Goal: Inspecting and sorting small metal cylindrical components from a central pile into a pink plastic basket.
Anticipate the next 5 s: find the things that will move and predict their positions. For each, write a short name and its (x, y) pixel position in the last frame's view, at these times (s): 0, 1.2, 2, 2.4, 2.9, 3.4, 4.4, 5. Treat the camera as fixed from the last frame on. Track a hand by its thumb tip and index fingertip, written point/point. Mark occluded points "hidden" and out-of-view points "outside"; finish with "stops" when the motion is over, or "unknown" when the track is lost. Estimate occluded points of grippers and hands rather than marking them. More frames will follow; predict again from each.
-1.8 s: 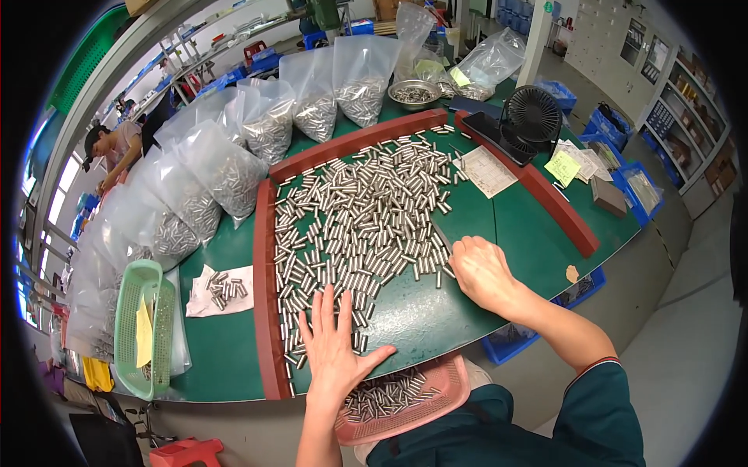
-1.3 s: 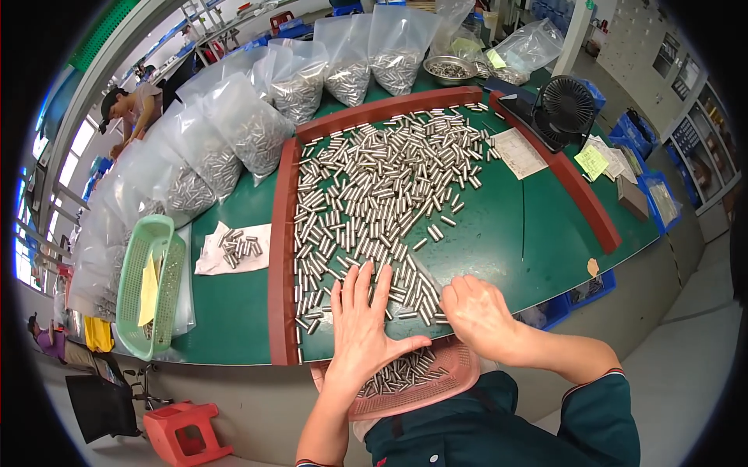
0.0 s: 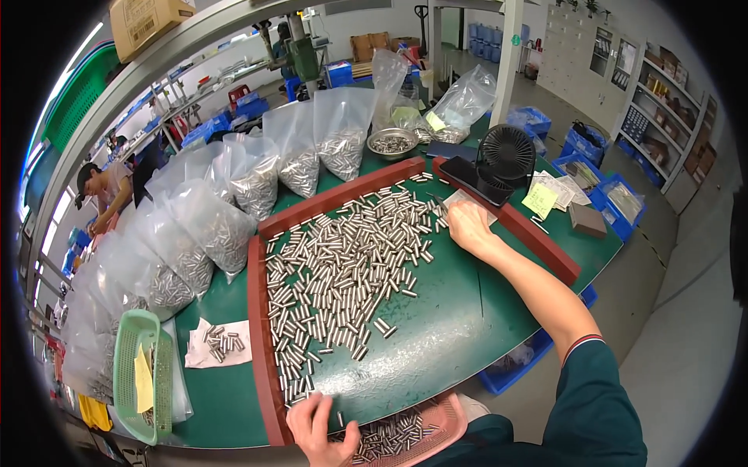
thin metal blade tool: (441, 207) (383, 356) (439, 238) (430, 202) (411, 236) (392, 297) (412, 382) (389, 382)
pile of small metal cylinders: (347, 259) (331, 283) (336, 266) (336, 266) (332, 266) (326, 274) (324, 265) (324, 265)
left hand: (352, 422)/(326, 401) (405, 419)/(360, 364) (362, 448)/(352, 443) (347, 416)/(332, 403) (367, 385)/(314, 344) (391, 384)/(334, 333) (380, 455)/(369, 448) (387, 421)/(347, 390)
right hand: (452, 220)/(452, 221) (413, 378)/(409, 370) (450, 261)/(456, 261) (441, 215)/(440, 214) (426, 250)/(424, 247) (412, 313)/(409, 309) (434, 395)/(436, 389) (427, 400)/(421, 394)

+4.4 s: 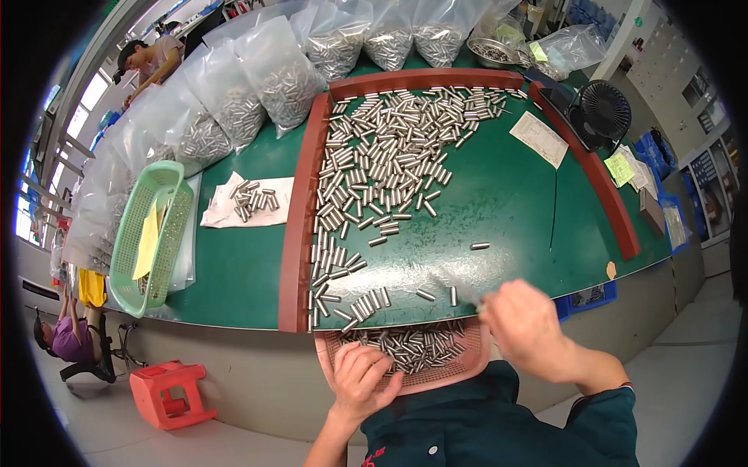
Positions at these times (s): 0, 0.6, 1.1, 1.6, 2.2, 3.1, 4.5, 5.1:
thin metal blade tool: (466, 294) (437, 287) (488, 183) hidden hidden hidden (499, 112) (493, 144)
left hand: (395, 372)/(388, 360) (419, 333)/(390, 283) (386, 356)/(379, 338) (370, 341)/(371, 332) (375, 334)/(379, 326) (384, 334)/(389, 324) (377, 324)/(380, 311) unknown
right hand: (484, 316)/(490, 311) (470, 322)/(468, 312) (502, 213)/(514, 215) (537, 131)/(537, 133) (524, 118)/(524, 119) (532, 138)/(531, 133) (510, 135)/(509, 130) (507, 168)/(508, 165)

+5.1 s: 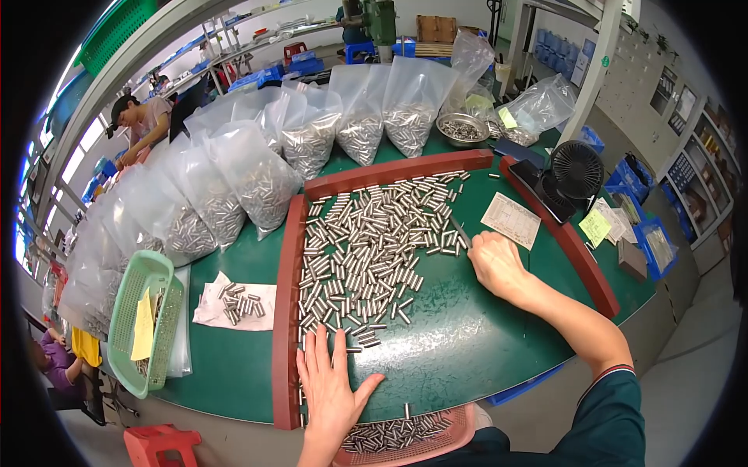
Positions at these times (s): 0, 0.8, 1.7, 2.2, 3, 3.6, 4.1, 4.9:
thin metal blade tool: (462, 233) (446, 223) (451, 267) (455, 288) (416, 370) (479, 339) (424, 385) (488, 182)
printed paper slip: (511, 221) (487, 224) (472, 265) (496, 253) stops
pile of small metal cylinders: (365, 245) (371, 250) (370, 277) (370, 275) (361, 255) (355, 241) stops
right hand: (477, 256)/(478, 253) (463, 244)/(460, 240) (470, 288)/(468, 282) (467, 310)/(476, 306) (446, 396)/(443, 388) (491, 366)/(496, 362) (456, 398)/(459, 393) (487, 206)/(489, 201)

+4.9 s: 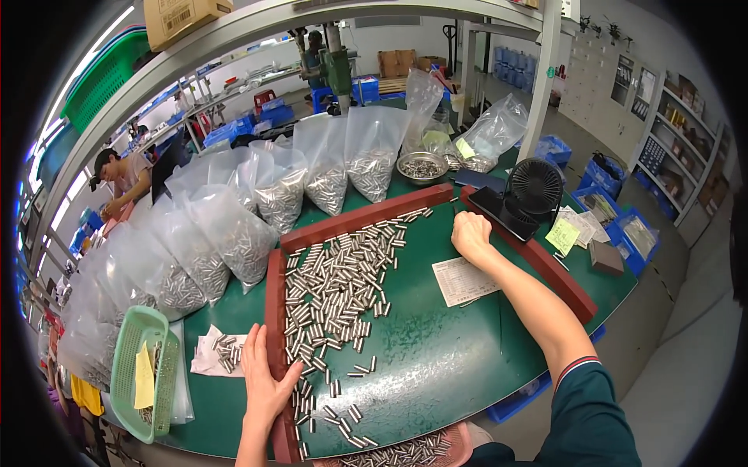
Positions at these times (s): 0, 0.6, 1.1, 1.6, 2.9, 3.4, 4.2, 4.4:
thin metal blade tool: (455, 211) hidden hidden (451, 210) (391, 298) (381, 372) (402, 324) (426, 247)
pile of small metal cylinders: (335, 280) (335, 280) (335, 280) (335, 280) (340, 298) (338, 325) (330, 292) (330, 292)
right hand: (456, 234)/(458, 229) (464, 222)/(464, 220) (467, 220)/(466, 217) (459, 231)/(458, 226) (414, 312)/(411, 310) (411, 387)/(405, 382) (429, 344)/(436, 339) (434, 262)/(443, 260)

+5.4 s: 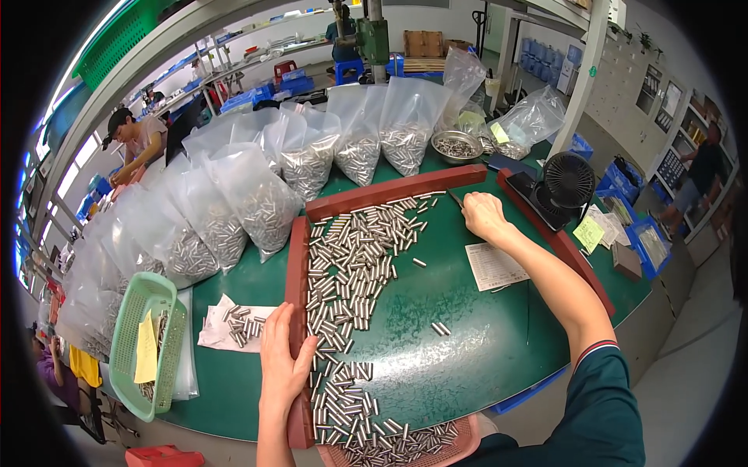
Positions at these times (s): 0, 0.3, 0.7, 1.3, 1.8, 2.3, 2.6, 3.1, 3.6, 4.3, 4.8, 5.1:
thin metal blade tool: (456, 198) (429, 214) (417, 245) (431, 234) (422, 209) (408, 225) (411, 248) (397, 318) (398, 385) (472, 327) (438, 362) (420, 421)
pile of small metal cylinders: (353, 259) (351, 260) (353, 265) (347, 271) (351, 263) (353, 263) (354, 269) (353, 313) (350, 328) (339, 272) stops
right hand: (466, 211)/(466, 212) (445, 231)/(443, 229) (435, 263)/(435, 261) (443, 249)/(450, 247) (435, 217)/(438, 213) (428, 234)/(424, 232) (429, 260)/(425, 258) (429, 333)/(423, 329) (438, 401)/(425, 394) (494, 341)/(494, 335) (470, 378)/(463, 369) (461, 430)/(446, 417)

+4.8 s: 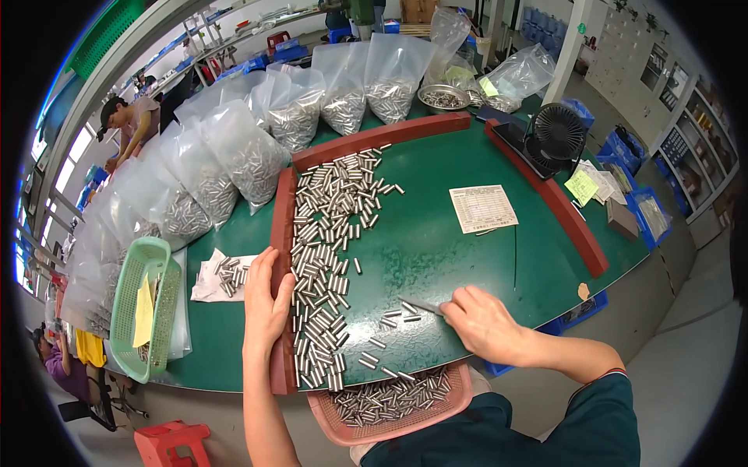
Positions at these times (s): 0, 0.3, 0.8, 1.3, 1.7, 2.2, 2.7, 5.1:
thin metal blade tool: (423, 306) (404, 369) (466, 288) (462, 297) (488, 288) (505, 292) (502, 282) (391, 159)
left hand: (286, 277)/(272, 253) (289, 277)/(274, 253) (313, 206)/(317, 195) (325, 196)/(326, 190) (450, 224)/(456, 215) (463, 202)/(461, 198) (415, 97)/(414, 96) (359, 202)/(331, 169)
right hand: (456, 324)/(449, 314) (447, 380)/(431, 364) (477, 315)/(477, 304) (475, 323)/(477, 307) (489, 315)/(495, 299) (503, 317)/(508, 300) (505, 306)/(512, 293) (409, 169)/(406, 166)

